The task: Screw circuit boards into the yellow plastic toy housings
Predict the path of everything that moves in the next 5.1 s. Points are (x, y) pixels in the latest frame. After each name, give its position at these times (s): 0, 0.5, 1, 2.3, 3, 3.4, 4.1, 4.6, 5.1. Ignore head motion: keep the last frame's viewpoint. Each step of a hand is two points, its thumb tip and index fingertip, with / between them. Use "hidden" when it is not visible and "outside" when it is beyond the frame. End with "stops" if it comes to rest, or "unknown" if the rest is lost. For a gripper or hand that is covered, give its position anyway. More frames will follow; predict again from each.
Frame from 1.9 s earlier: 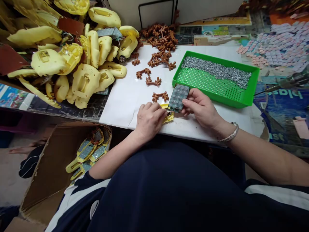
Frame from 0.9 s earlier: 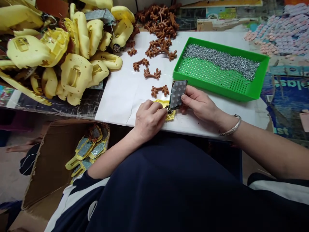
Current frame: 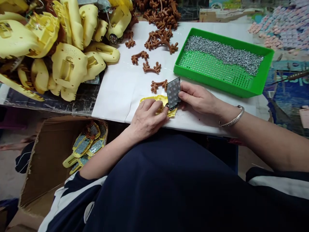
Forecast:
yellow plastic toy housing: (159, 105) (159, 106) (158, 110) (159, 110) (159, 110) (166, 103) (173, 107) (181, 110) (185, 109)
grey-green circuit board: (174, 93) (169, 94) (160, 98) (162, 106) (162, 107) (172, 105) (173, 106) (182, 108) (185, 108)
grey electric screwdriver: (299, 75) (299, 75) (299, 75) (299, 75) (299, 75) (299, 75) hidden outside outside
left hand: (167, 116)/(168, 110) (167, 116)/(167, 112) (158, 118)/(157, 108) (164, 119)/(152, 88) (165, 120)/(151, 87) (170, 116)/(171, 106) (169, 112)/(175, 108) (177, 114)/(183, 110) (183, 114)/(187, 109)
right hand: (171, 95)/(174, 98) (172, 95)/(175, 98) (162, 96)/(168, 99) (164, 113)/(160, 103) stops

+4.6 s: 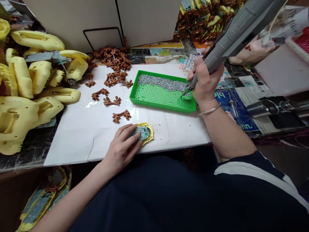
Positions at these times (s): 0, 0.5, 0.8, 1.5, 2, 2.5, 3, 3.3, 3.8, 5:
yellow plastic toy housing: (141, 135) (143, 134) (141, 134) (140, 134) (140, 134) (141, 134) (142, 136) (141, 136) (157, 127) (147, 132)
grey-green circuit board: (141, 133) (143, 133) (143, 133) (143, 133) (143, 133) (144, 133) (144, 135) (141, 135) (157, 126) (147, 129)
grey electric screwdriver: (229, 40) (223, 48) (188, 82) (155, 95) (156, 95) (162, 91) (182, 64) (254, 37) (233, 39) (162, 116)
left hand: (139, 139)/(142, 135) (143, 138)/(145, 134) (144, 138)/(145, 134) (143, 138)/(145, 134) (143, 139)/(145, 134) (143, 139)/(147, 135) (144, 139)/(147, 135) (137, 142)/(143, 133) (154, 134)/(159, 125) (143, 124)/(145, 121)
right hand: (196, 57)/(185, 47) (203, 47)/(196, 39) (191, 58)/(191, 46) (135, 103)/(142, 85) (134, 106)/(146, 85) (128, 111)/(147, 105) (136, 108)/(145, 90) (198, 56)/(206, 47) (193, 61)/(202, 55) (128, 132)/(142, 106)

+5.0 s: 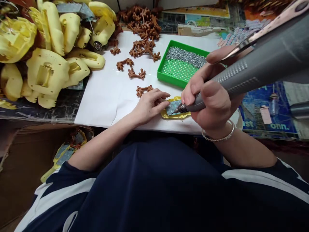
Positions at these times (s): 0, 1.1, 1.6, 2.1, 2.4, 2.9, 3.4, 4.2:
yellow plastic toy housing: (175, 110) (171, 112) (156, 113) (147, 114) (147, 114) (155, 111) stops
grey-green circuit board: (174, 108) (170, 109) (157, 112) (147, 113) (147, 113) (156, 111) stops
grey electric screwdriver: (256, 68) (242, 76) (297, 47) (275, 65) stops
brown plastic antler piece: (144, 90) (144, 90) (144, 90) (144, 88) (157, 103) (169, 106) stops
left hand: (168, 103)/(169, 100) (171, 107)/(169, 105) (150, 111)/(149, 109) (142, 89)/(141, 91) (160, 92)/(155, 100) (159, 116)/(158, 106) stops
right hand: (198, 85)/(210, 62) (175, 102)/(168, 86) unknown

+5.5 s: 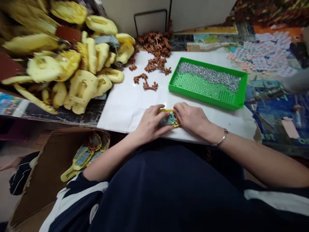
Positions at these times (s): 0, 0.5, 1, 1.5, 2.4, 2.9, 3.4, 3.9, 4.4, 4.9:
yellow plastic toy housing: (168, 119) (86, 136) (81, 159) stops
grey-green circuit board: (168, 119) (88, 134) (84, 157) stops
brown plastic antler piece: (177, 118) (99, 126) (84, 148) (84, 148) hidden hidden hidden hidden hidden hidden
yellow plastic toy housing: (44, 68) (44, 68) (44, 68) (41, 59) (84, 24) (176, 83) (168, 80) (171, 113) (169, 107) (169, 107)
grey-green circuit board: hidden hidden hidden hidden (121, 89) (170, 105) (176, 108) (174, 123) (182, 116) (180, 111)
left hand: (174, 128)/(171, 115) (96, 140)/(88, 124) (68, 149)/(61, 140) (48, 69)/(44, 59) (94, 43)/(98, 39) (168, 95)/(169, 86) (165, 90)/(161, 95) (175, 108)/(169, 113) (182, 121)/(179, 120) (178, 115)/(176, 119)
right hand: (175, 111)/(175, 111) (175, 111)/(173, 112) (175, 111)/(172, 113) (175, 112)/(173, 114) (153, 113)/(156, 104) (167, 107)/(172, 105) (185, 111)/(192, 105) (184, 119)/(179, 118) (187, 108)/(186, 109) (187, 101)/(188, 102)

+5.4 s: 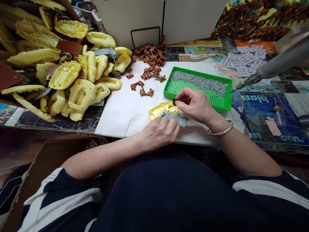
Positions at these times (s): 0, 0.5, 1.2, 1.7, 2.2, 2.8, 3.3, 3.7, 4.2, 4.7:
yellow plastic toy housing: (163, 110) (163, 110) (163, 110) (163, 110) (163, 110) (163, 110) (163, 110) (171, 113) (171, 111) (173, 113)
grey-green circuit board: (176, 120) (156, 122) (155, 116) (156, 116) (156, 116) (157, 115) (170, 109) (185, 104) (188, 109) (187, 107)
left hand: (172, 123)/(171, 125) (156, 123)/(153, 119) (154, 121)/(150, 115) (154, 119)/(152, 115) (154, 119)/(153, 115) (156, 118)/(155, 113) (165, 114)/(162, 103) (168, 111)/(172, 104) (169, 112)/(175, 107) (173, 115)/(172, 115)
right hand: (177, 103)/(177, 103) (174, 106)/(171, 107) (173, 104)/(172, 107) (175, 104)/(176, 109) (171, 107)/(174, 110) (173, 108)/(172, 111) (171, 111)/(167, 109) (191, 101)/(183, 103) (191, 116)/(183, 101) (186, 109)/(184, 102)

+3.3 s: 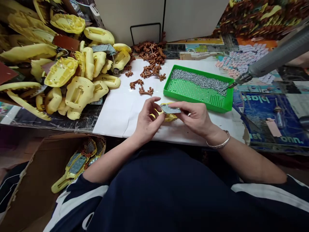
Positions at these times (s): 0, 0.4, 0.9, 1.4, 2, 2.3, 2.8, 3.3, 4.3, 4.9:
grey-green circuit board: (170, 109) (186, 103) (189, 108) (188, 107) (186, 104) (182, 110) (183, 114) (180, 113) (178, 109) (176, 106)
left hand: (165, 114)/(162, 102) (167, 110)/(172, 104) (169, 111)/(175, 106) (173, 115)/(172, 114) (172, 114)/(169, 116) (165, 120)/(164, 120) (169, 118)/(164, 120) (167, 119)/(165, 122) (166, 119)/(166, 121) (165, 117)/(165, 120)
right hand: (171, 111)/(167, 109) (192, 100)/(183, 102) (191, 116)/(184, 101) (187, 109)/(184, 102) (185, 108)/(182, 98) (181, 113)/(180, 103) (183, 117)/(179, 110) (178, 117)/(178, 104) (177, 112)/(177, 108) (174, 108)/(171, 101)

